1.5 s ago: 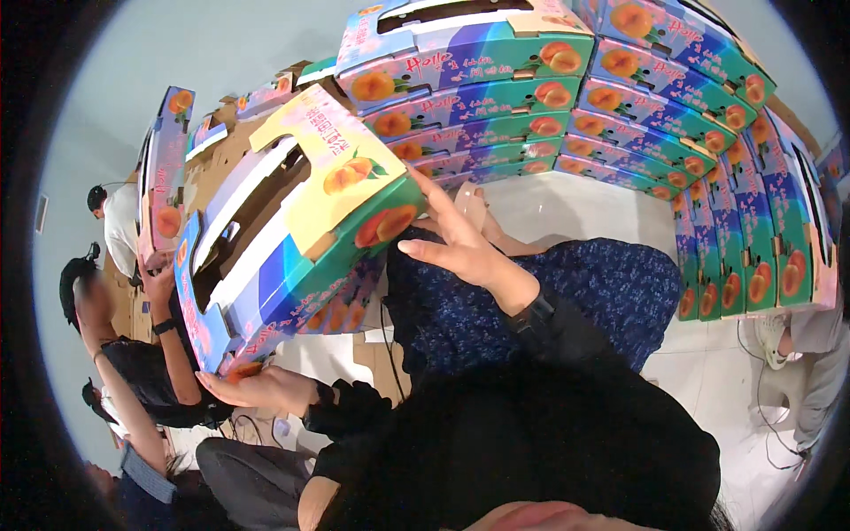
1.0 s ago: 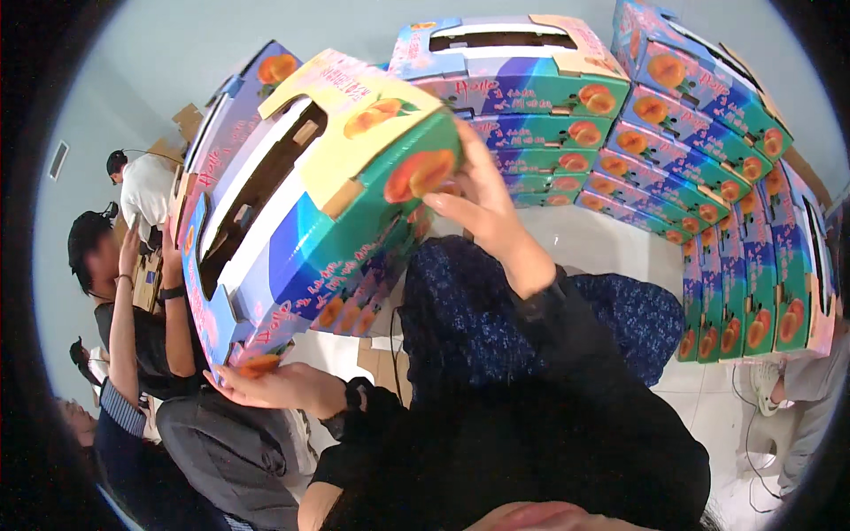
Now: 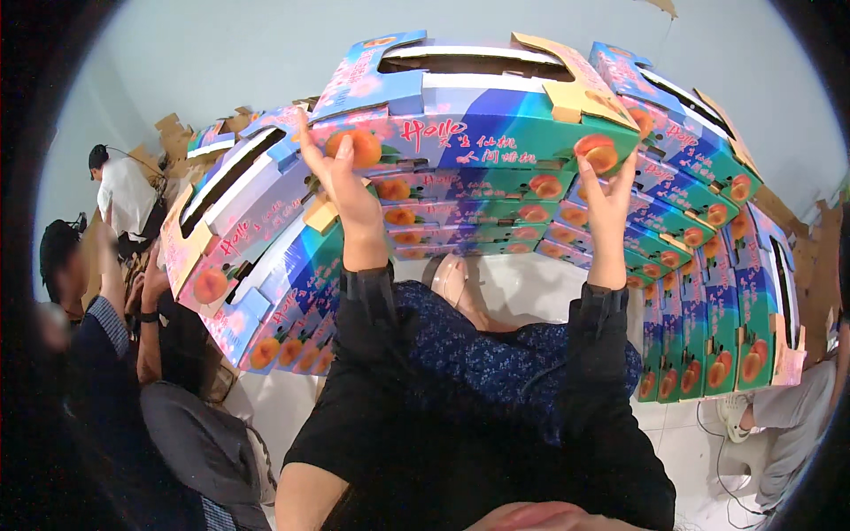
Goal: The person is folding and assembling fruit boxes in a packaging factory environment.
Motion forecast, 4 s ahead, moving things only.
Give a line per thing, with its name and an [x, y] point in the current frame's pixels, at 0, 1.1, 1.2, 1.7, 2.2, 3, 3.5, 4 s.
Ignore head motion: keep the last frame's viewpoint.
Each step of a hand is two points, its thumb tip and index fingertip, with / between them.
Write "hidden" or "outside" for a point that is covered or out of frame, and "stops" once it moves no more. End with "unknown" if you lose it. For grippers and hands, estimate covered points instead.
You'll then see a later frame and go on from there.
colorful peach-print carton: [471, 109] [463, 77] [463, 73] [478, 92] stops
colorful peach-print carton: [242, 210] [242, 210] [242, 210] [242, 210] [242, 210] [242, 210] [242, 210] [223, 229]
left hand: [343, 141]/[310, 111] [358, 117]/[323, 79] [363, 114]/[328, 78] [391, 157]/[346, 138] [402, 196]/[402, 192] [381, 223]/[381, 223] [230, 326]/[210, 330] [245, 320]/[198, 315]
right hand: [581, 161]/[626, 133] [574, 123]/[615, 104] [571, 120]/[613, 100] [557, 180]/[570, 161] [524, 169]/[525, 156] [509, 162]/[519, 176] [421, 257]/[421, 243] [330, 204]/[323, 203]

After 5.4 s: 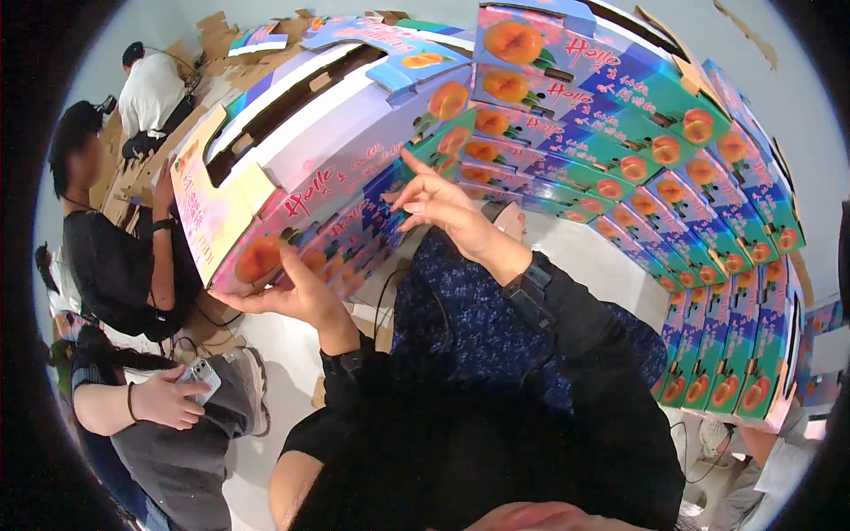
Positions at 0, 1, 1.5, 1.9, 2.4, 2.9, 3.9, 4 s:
colorful peach-print carton: [316, 162] [309, 154] [312, 149] [307, 148] [312, 145] [331, 133] stops
left hand: [280, 250]/[212, 286] [264, 254]/[208, 285] [276, 253]/[218, 277] [281, 256]/[220, 282] [309, 251]/[224, 292] [564, 167]/[529, 103] [537, 142]/[497, 107] [537, 143]/[498, 107]
right hand: [409, 202]/[399, 205] [401, 190]/[386, 191] [399, 190]/[387, 187] [397, 204]/[385, 191] [539, 260]/[528, 259] [591, 262]/[584, 254] [616, 219]/[636, 188] [619, 212]/[641, 180]

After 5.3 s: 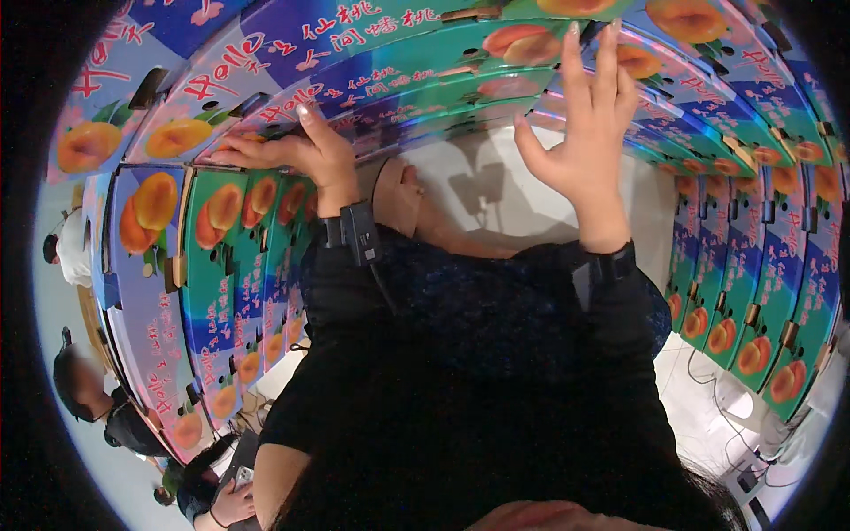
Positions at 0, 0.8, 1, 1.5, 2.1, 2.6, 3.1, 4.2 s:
right hand: [527, 115]/[572, 34] [534, 120]/[566, 30] [536, 116]/[563, 32] [572, 107]/[610, 46] [640, 127]/[612, 42] [648, 118]/[603, 25] [550, 132]/[574, 26] [521, 171]/[535, 105]

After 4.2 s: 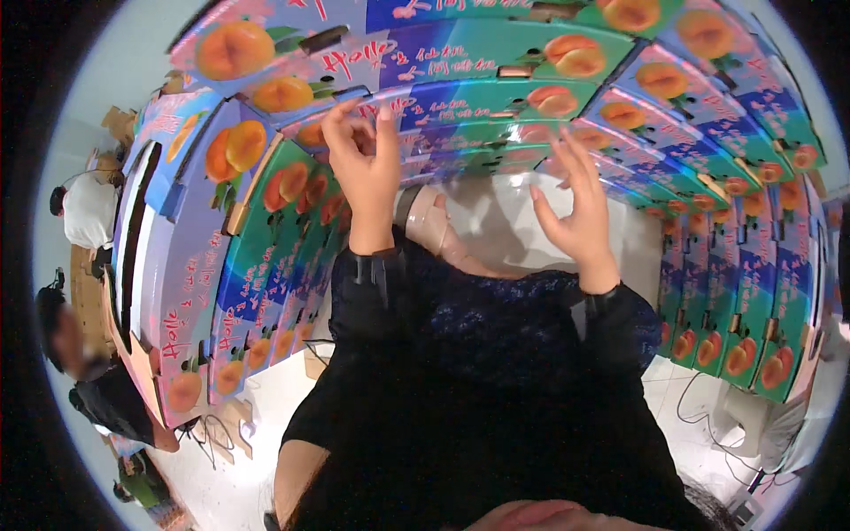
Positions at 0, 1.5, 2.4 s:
left hand: [388, 110]/[360, 103] [470, 230]/[461, 216] [472, 259]/[459, 253]
right hand: [541, 190]/[555, 141] [589, 234]/[603, 212] [702, 183]/[698, 170]

